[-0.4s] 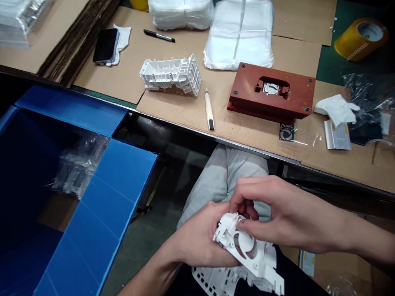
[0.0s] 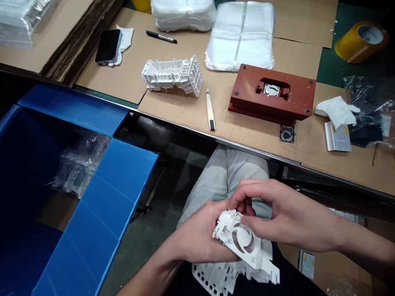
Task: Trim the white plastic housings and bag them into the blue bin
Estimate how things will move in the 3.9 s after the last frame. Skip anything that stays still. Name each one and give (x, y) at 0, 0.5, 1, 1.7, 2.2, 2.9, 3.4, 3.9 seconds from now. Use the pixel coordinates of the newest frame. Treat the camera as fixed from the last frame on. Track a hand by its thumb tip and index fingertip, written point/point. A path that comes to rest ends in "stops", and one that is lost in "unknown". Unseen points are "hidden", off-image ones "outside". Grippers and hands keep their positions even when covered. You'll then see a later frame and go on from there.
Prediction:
white plastic housing: (241, 248) (241, 249) (241, 249) (242, 247) (240, 245) (240, 243) (234, 233) (234, 234)
left hand: (250, 256)/(251, 229) (252, 261)/(251, 228) (251, 261)/(251, 226) (253, 260)/(253, 228) (253, 256)/(256, 226) (252, 254)/(252, 224) (244, 255)/(237, 214) (242, 260)/(237, 218)
right hand: (247, 221)/(232, 220) (245, 223)/(233, 223) (243, 224)/(229, 220) (246, 222)/(233, 221) (246, 221)/(232, 216) (250, 217)/(238, 215) (284, 191)/(275, 187) (290, 190)/(278, 199)

